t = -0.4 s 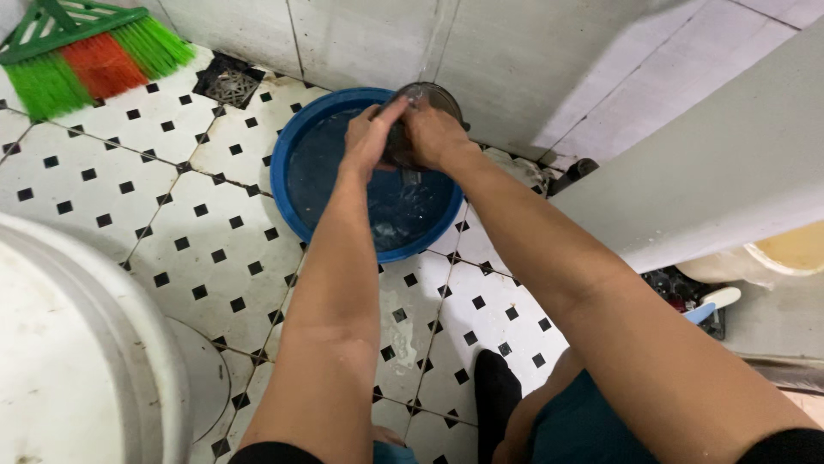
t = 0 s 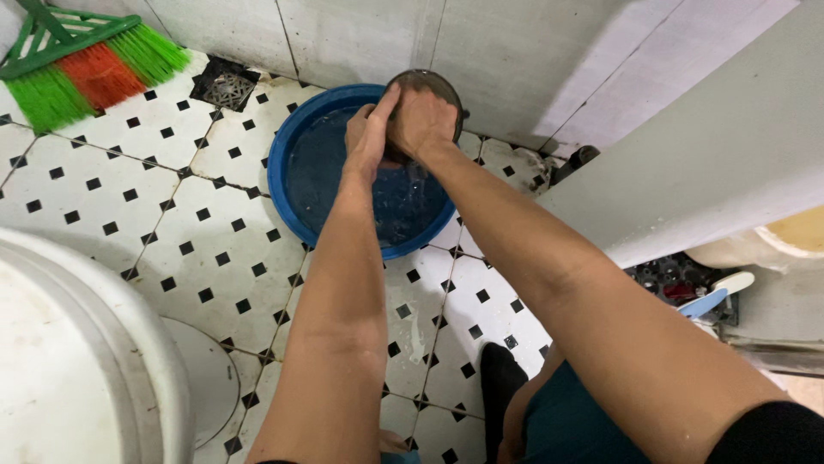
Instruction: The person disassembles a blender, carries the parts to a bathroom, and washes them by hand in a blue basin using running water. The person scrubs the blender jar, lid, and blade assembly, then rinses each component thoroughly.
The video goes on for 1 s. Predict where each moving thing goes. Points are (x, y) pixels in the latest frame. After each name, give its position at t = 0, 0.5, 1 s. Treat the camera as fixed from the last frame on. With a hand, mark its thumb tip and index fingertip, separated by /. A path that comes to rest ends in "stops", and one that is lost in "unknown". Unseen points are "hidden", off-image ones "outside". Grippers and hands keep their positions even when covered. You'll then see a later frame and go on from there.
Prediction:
right hand: (386, 113)/(403, 102) (387, 151)/(382, 108) (393, 144)/(397, 118)

